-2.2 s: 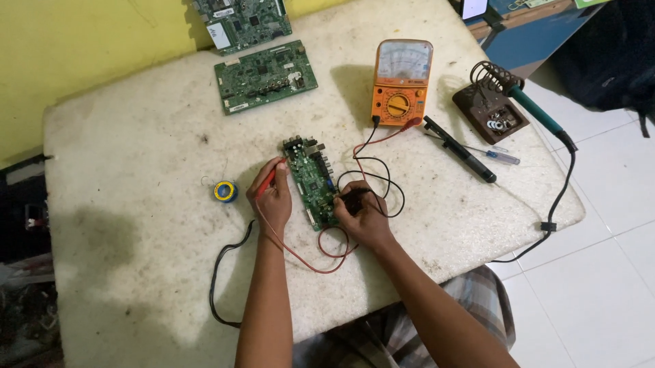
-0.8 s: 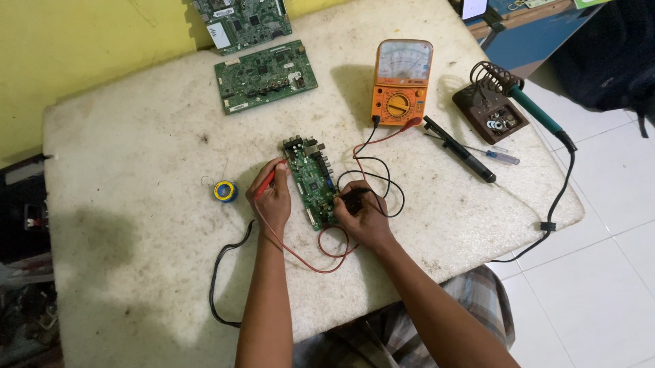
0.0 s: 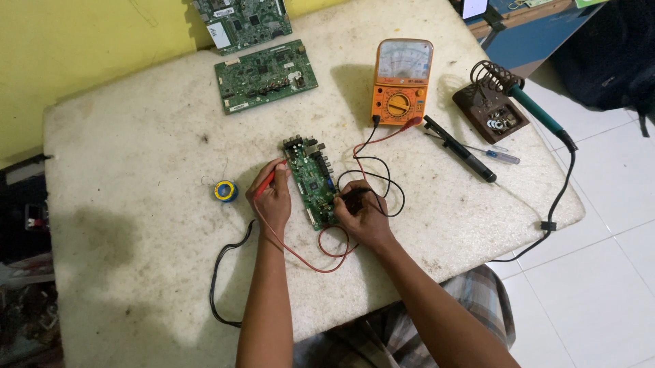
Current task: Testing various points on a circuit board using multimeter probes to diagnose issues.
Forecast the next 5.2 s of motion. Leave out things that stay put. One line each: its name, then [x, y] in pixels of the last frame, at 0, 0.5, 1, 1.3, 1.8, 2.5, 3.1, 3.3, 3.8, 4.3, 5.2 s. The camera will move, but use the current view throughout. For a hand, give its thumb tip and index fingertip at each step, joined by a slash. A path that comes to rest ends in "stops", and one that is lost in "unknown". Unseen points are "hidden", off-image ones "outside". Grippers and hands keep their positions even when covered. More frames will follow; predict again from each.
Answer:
red multimeter probe: [267, 181] [267, 180] [267, 181] [266, 181] [266, 181] [265, 182] [265, 183] [265, 184] [266, 183] [265, 183] [279, 176]

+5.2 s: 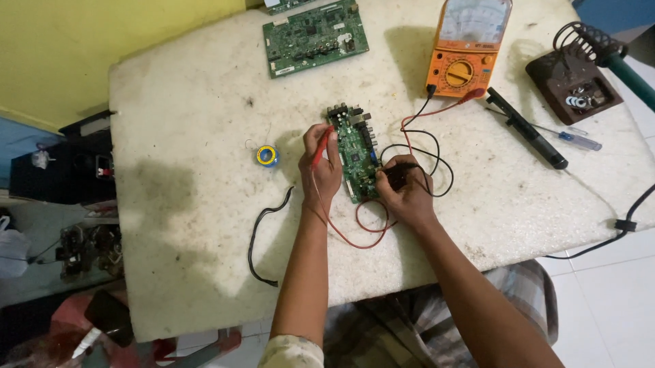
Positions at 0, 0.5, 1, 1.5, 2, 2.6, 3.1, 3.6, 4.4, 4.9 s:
red multimeter probe: [322, 145] [307, 149] [322, 147] [328, 145] [315, 146] stops
left hand: [333, 135]/[326, 125] [319, 133]/[318, 130] [334, 136]/[332, 128] [340, 132]/[336, 122] [328, 128]/[324, 120] [327, 128]/[323, 121] [328, 129]/[324, 122] [327, 129]/[323, 122] [329, 129]/[325, 122] [321, 133]/[321, 124]
right hand: [376, 176]/[387, 169] [376, 176]/[386, 169] [377, 175]/[386, 169] [378, 176]/[386, 169] [377, 175]/[387, 168] [378, 174]/[389, 168] [379, 173]/[389, 168] [379, 173]/[390, 168] [379, 174]/[390, 168] [404, 157]/[402, 152]

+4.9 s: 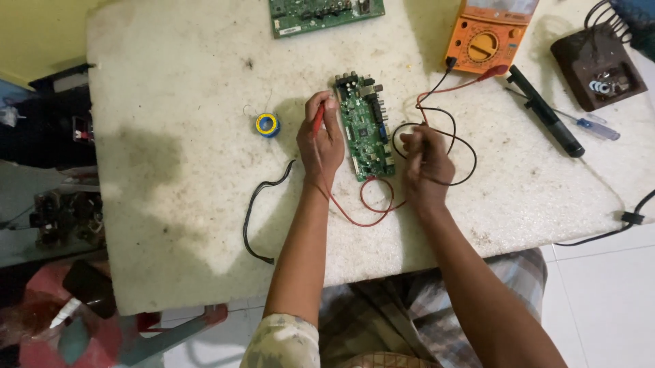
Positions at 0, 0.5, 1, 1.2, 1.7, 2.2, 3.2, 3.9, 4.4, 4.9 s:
narrow green circuit board with blue VGA port: [363, 127] [363, 127] [366, 126] [371, 124] [375, 121] [358, 106] stops
red multimeter probe: [318, 120] [322, 120] [323, 119] [325, 118] [330, 122] [307, 127] [305, 122] stops
black multimeter probe: [423, 146] [403, 127] [411, 126] [420, 125] [431, 121] [407, 125] [398, 139] stops
left hand: [330, 101]/[330, 92] [329, 103]/[330, 100] [326, 104]/[330, 98] [332, 104]/[331, 94] [353, 113]/[330, 97] [339, 109]/[319, 96] stops
right hand: [418, 134]/[416, 129] [358, 171]/[389, 146] [369, 163]/[392, 147] [378, 155]/[399, 141] [392, 147]/[411, 130] [365, 173]/[391, 127] [371, 171]/[383, 135] stops

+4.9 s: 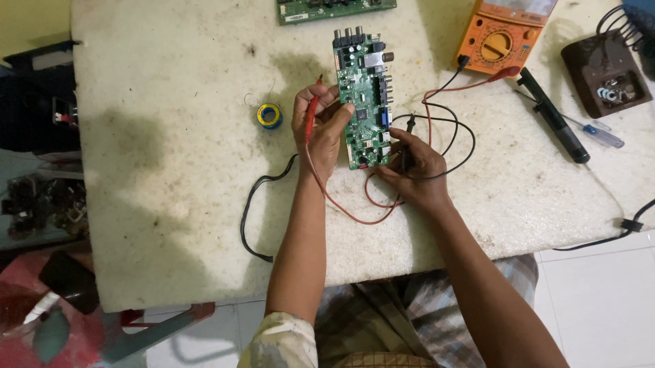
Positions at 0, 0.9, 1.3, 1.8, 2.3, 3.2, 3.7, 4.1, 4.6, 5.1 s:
narrow green circuit board with blue VGA port: [363, 100] [363, 100] [363, 100] [362, 101] [362, 100] [363, 101] [354, 123] [365, 119] [366, 116] [368, 113]
red multimeter probe: [311, 114] [311, 115] [311, 115] [311, 115] [311, 114] [310, 115] [305, 150] [324, 158] [319, 155] [314, 151]
black multimeter probe: [407, 136] [408, 137] [408, 137] [408, 137] [408, 136] [408, 136] [435, 107] [449, 112] [450, 108] [449, 106]
left hand: [352, 105]/[324, 89] [349, 106]/[323, 91] [350, 105]/[323, 91] [350, 105]/[324, 90] [350, 104]/[323, 91] [350, 105]/[322, 92] [360, 140]/[324, 127] [362, 136]/[328, 122] [352, 141]/[328, 141] [325, 133]/[309, 130]
right hand: [379, 168]/[393, 130] [378, 168]/[392, 132] [377, 168]/[391, 131] [377, 168]/[391, 131] [379, 166]/[393, 131] [379, 168]/[393, 131] [424, 128]/[417, 106] [435, 139]/[432, 111] [409, 141]/[426, 110] [416, 134]/[424, 109]

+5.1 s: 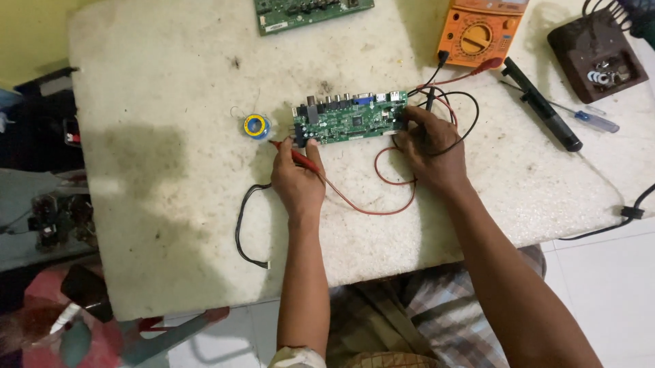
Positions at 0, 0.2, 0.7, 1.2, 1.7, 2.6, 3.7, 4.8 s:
red multimeter probe: [300, 158] [289, 172] [278, 169] [311, 154] [297, 158] [281, 145] [323, 161] [333, 162]
black multimeter probe: [429, 105] [419, 108] [435, 110] [425, 116] [443, 105] [433, 107] [411, 97] [413, 95]
left hand: [309, 140]/[294, 138] [300, 152]/[285, 150] [284, 153]/[272, 137] [325, 144]/[315, 127] [309, 144]/[304, 130] [287, 136]/[276, 121] [340, 149]/[335, 138] [345, 152]/[335, 136]
right hand: [398, 135]/[404, 109] [391, 144]/[395, 118] [410, 139]/[418, 100] [420, 118]/[424, 108] [434, 106]/[436, 98] [426, 108]/[427, 101] [404, 99]/[409, 92] [405, 97]/[412, 90]

